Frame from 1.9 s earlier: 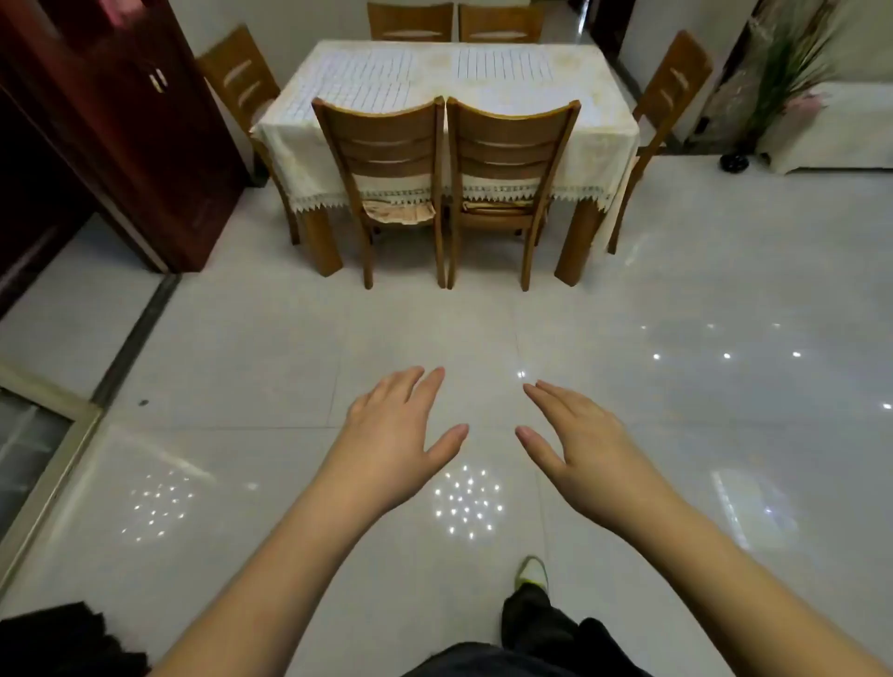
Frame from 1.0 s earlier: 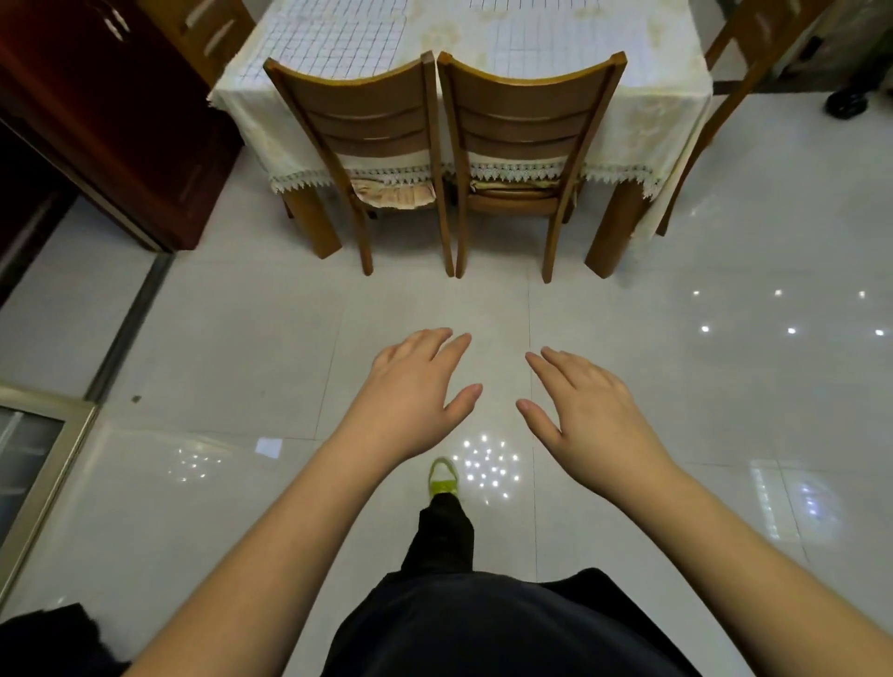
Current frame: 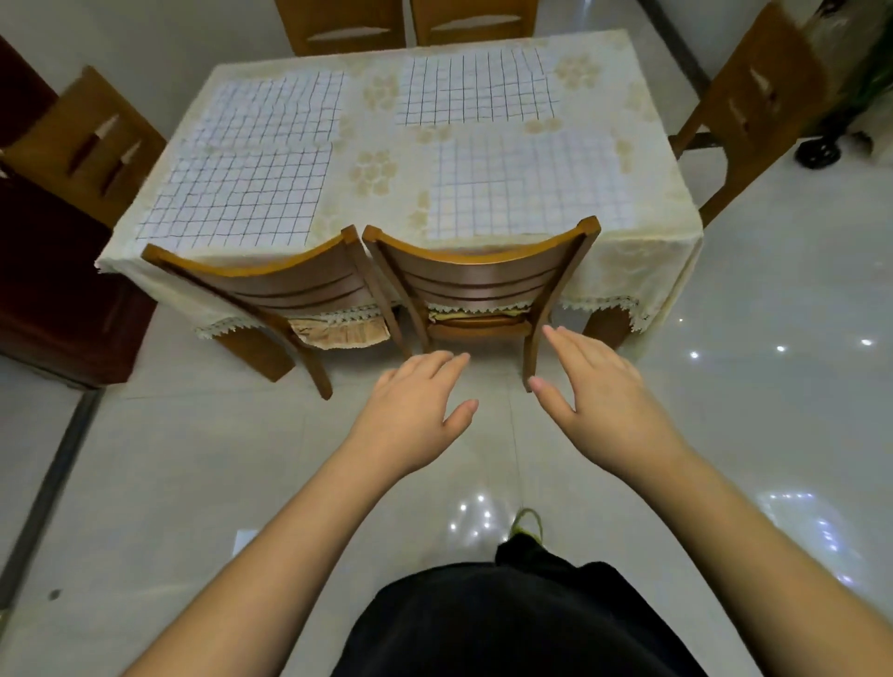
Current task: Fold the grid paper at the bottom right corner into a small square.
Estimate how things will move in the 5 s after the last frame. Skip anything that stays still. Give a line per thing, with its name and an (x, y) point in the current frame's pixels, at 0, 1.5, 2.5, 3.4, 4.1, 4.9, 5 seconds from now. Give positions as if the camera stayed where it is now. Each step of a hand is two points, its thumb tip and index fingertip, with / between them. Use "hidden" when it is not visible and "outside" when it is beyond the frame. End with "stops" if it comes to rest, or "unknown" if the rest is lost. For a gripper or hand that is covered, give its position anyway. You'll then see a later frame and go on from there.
white grid paper: (527, 184) (527, 184) (532, 177) (511, 165) (498, 174) (529, 161) (535, 167)
left hand: (476, 392)/(467, 342) (490, 169)/(487, 157) (453, 177)/(444, 182) (456, 110)/(455, 109) (431, 123)/(432, 136) (514, 98)/(514, 101) (536, 108)/(535, 119)
right hand: (532, 376)/(545, 321) (525, 157)/(528, 147) (523, 204)/(521, 190) (522, 198)/(520, 189) (486, 175)/(479, 162) (521, 148)/(512, 157) (542, 146)/(532, 153)

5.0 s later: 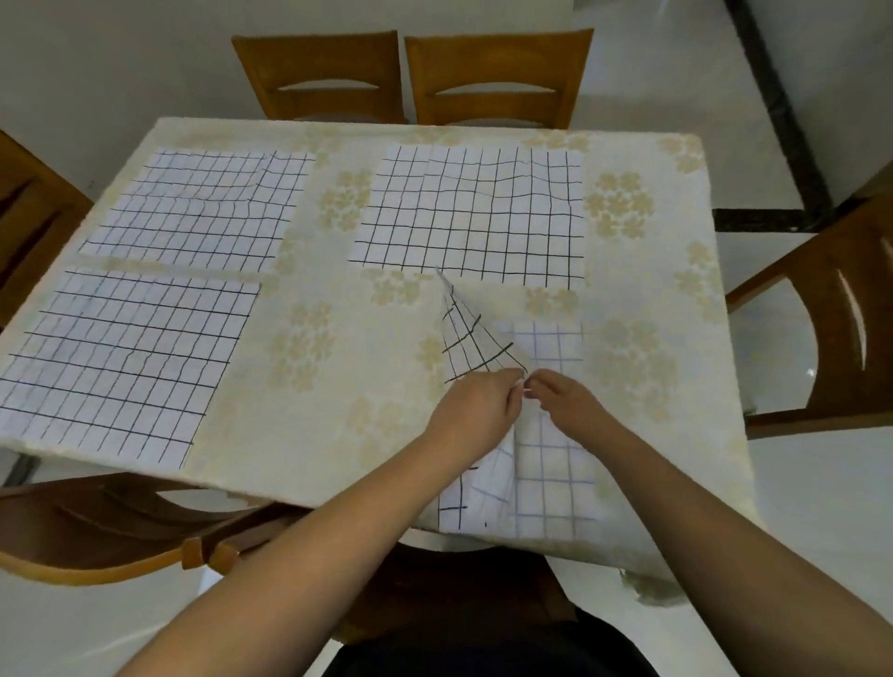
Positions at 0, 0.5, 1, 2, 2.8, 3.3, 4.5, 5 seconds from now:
white grid paper: (513, 426) (521, 426) (516, 424) (491, 425) (492, 367) (494, 448) (483, 434) (491, 424)
left hand: (515, 379)/(517, 376) (492, 415)/(495, 394) (443, 415)/(431, 397) (464, 392)/(476, 375) (403, 363)/(411, 358) (393, 462)/(407, 454) (442, 465)/(437, 445) (464, 447)/(448, 421)
right hand: (532, 381)/(518, 381) (600, 398)/(600, 386) (573, 426)/(588, 408) (530, 420)/(529, 395) (584, 385)/(568, 381) (517, 522)/(515, 509) (523, 408)/(526, 376) (532, 422)/(535, 404)

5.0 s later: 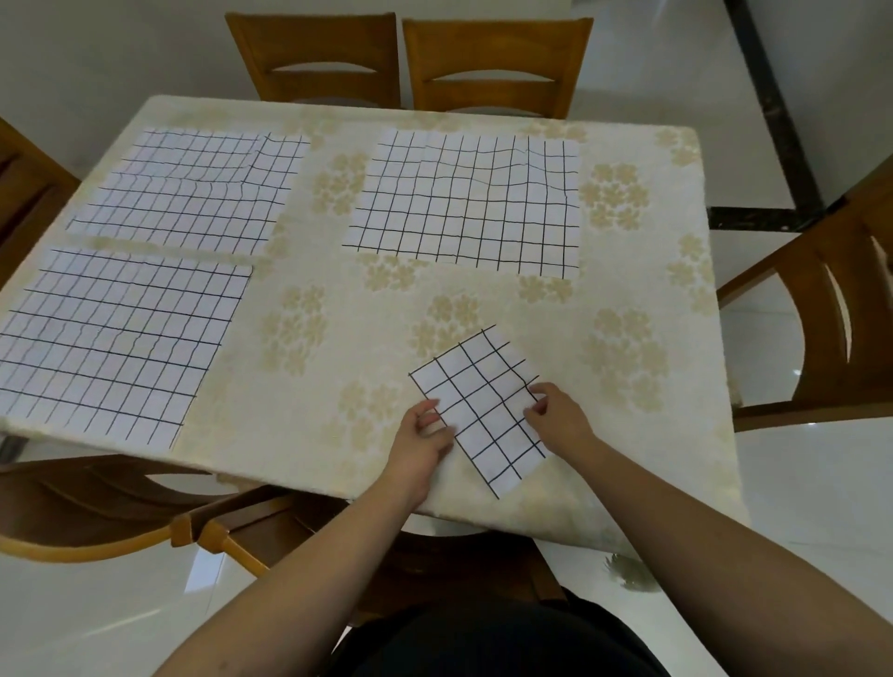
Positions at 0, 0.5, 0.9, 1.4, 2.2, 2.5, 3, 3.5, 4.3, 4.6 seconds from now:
white grid paper: (484, 409) (485, 408) (469, 419) (467, 371) (457, 431) (457, 431) (457, 431) (456, 442) (466, 445) (477, 452)
left hand: (457, 432)/(441, 406) (464, 432)/(466, 396) (430, 417)/(442, 395) (405, 384)/(419, 368) (440, 448)/(432, 400) (436, 453)/(426, 401) (441, 449)/(447, 411) (416, 435)/(409, 441) (435, 431)/(435, 414) (439, 415)/(436, 410)
right hand: (525, 409)/(528, 391) (526, 410)/(530, 384) (518, 416)/(513, 378) (525, 402)/(518, 390) (466, 456)/(467, 434) (466, 451)/(472, 417) (518, 432)/(537, 418) (504, 438)/(519, 443) (506, 445)/(501, 440) (519, 452)/(516, 445)

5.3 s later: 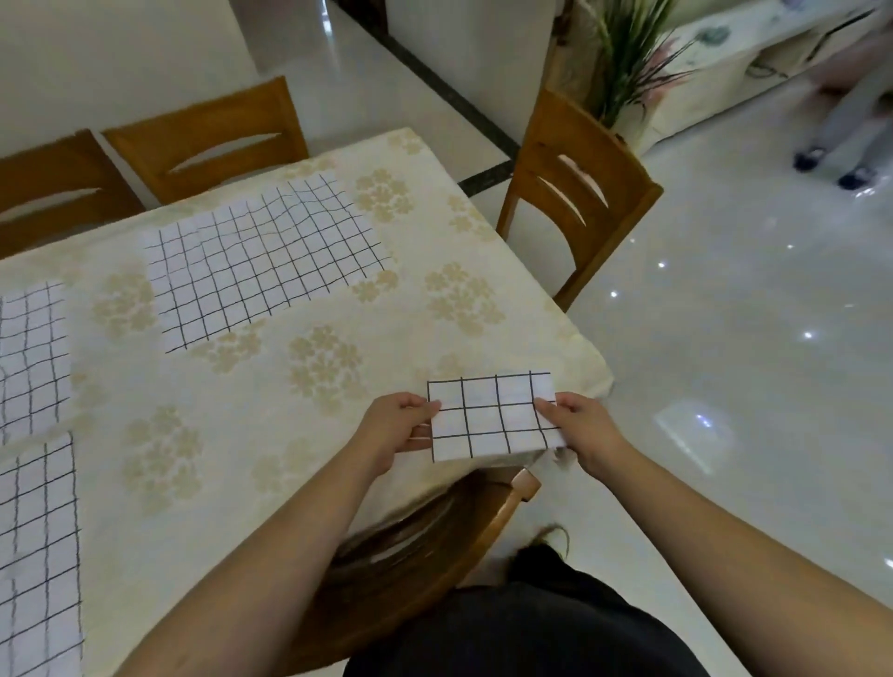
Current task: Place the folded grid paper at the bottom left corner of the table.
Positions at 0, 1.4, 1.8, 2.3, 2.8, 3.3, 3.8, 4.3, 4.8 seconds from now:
white grid paper: (493, 416) (765, 293) (752, 238) (771, 180) (752, 132) (689, 83) (636, 40) (564, 25) (484, 37)
left hand: (439, 403)/(433, 409) (692, 283)/(691, 283) (687, 230)/(687, 232) (709, 185)/(700, 189) (696, 146)/(691, 147) (644, 97)/(642, 99) (599, 58)/(595, 65) (535, 48)/(534, 54) (467, 71)/(469, 72)
right hand: (531, 399)/(543, 422) (797, 306)/(789, 311) (780, 252)/(776, 254) (788, 190)/(787, 192) (763, 141)/(760, 146) (699, 89)/(695, 97) (637, 48)/(635, 50) (561, 33)/(559, 33) (477, 44)/(477, 45)

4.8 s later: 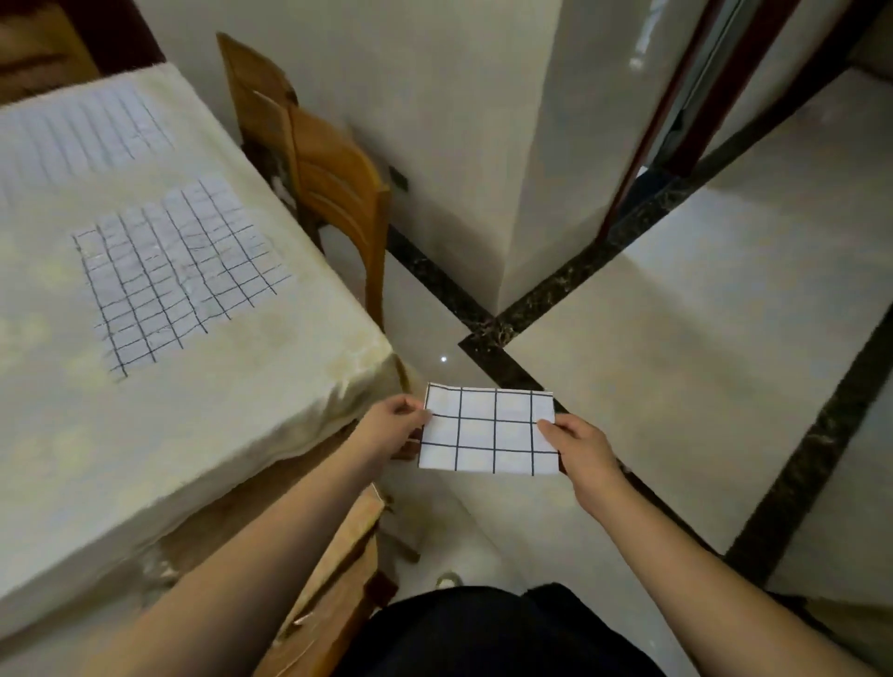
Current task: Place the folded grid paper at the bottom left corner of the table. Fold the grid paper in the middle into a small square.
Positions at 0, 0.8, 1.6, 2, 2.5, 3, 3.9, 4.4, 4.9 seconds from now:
white grid paper: (488, 430) (385, 352) (317, 344) (322, 350) stops
white grid paper: (179, 272) (179, 272) (179, 272) (179, 272) (179, 272) (179, 272) (181, 248) (167, 254) (177, 259)
left hand: (430, 414)/(428, 418) (336, 370)/(331, 370) (268, 359)/(268, 364) (275, 364)/(262, 367) (294, 373)/(291, 357) (263, 338)/(260, 333) (235, 317)/(227, 315) (212, 324)/(206, 322) (181, 340)/(178, 335)
right hand: (538, 424)/(534, 424) (420, 324)/(417, 328) (351, 320)/(357, 315) (345, 321)/(364, 320) (341, 309)/(354, 308) (300, 272)/(313, 275) (265, 254)/(260, 250) (244, 259)/(238, 259) (241, 258)/(249, 273)

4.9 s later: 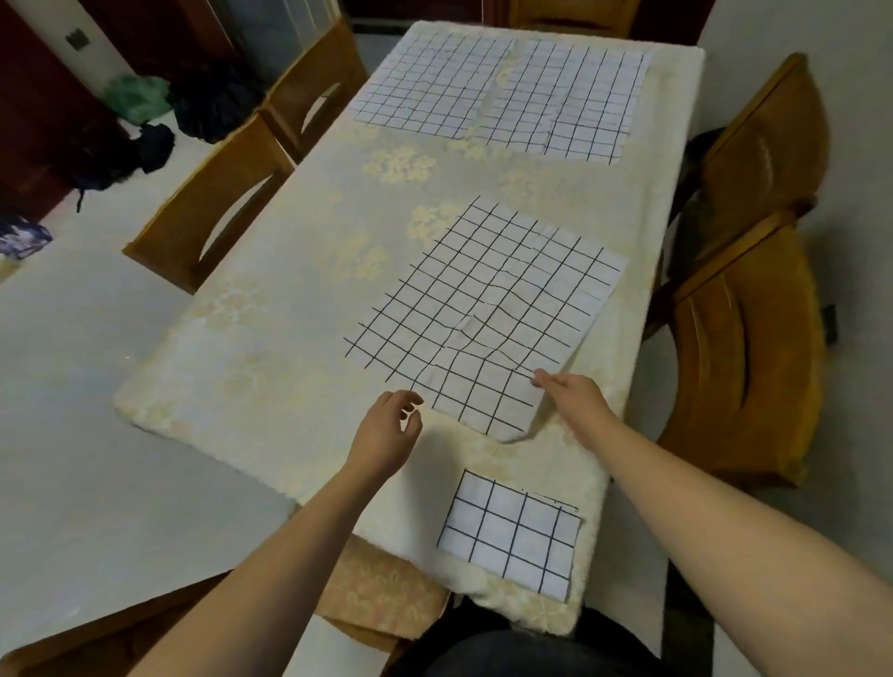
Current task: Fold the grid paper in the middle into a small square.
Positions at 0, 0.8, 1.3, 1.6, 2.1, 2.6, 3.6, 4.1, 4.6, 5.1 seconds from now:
white grid paper: (490, 314) (509, 347) (504, 350) (501, 348) (502, 336) (500, 347) (512, 318) (496, 379) (504, 376) (487, 381)
left hand: (415, 411)/(419, 398) (445, 325)/(451, 311) (427, 308)/(416, 307) (431, 303)/(416, 303) (414, 284)/(420, 275) (408, 295)/(410, 278) (387, 318)/(399, 296) (377, 406)/(387, 398) (395, 397)/(375, 398) (372, 407)/(368, 398)
right hand: (536, 371)/(530, 381) (600, 359)/(612, 348) (593, 361)/(607, 361) (588, 349)/(598, 365) (608, 338)/(628, 320) (611, 349)/(618, 343) (623, 374)/(619, 362) (593, 436)/(573, 434) (508, 440)/(501, 407) (501, 432)/(501, 395)

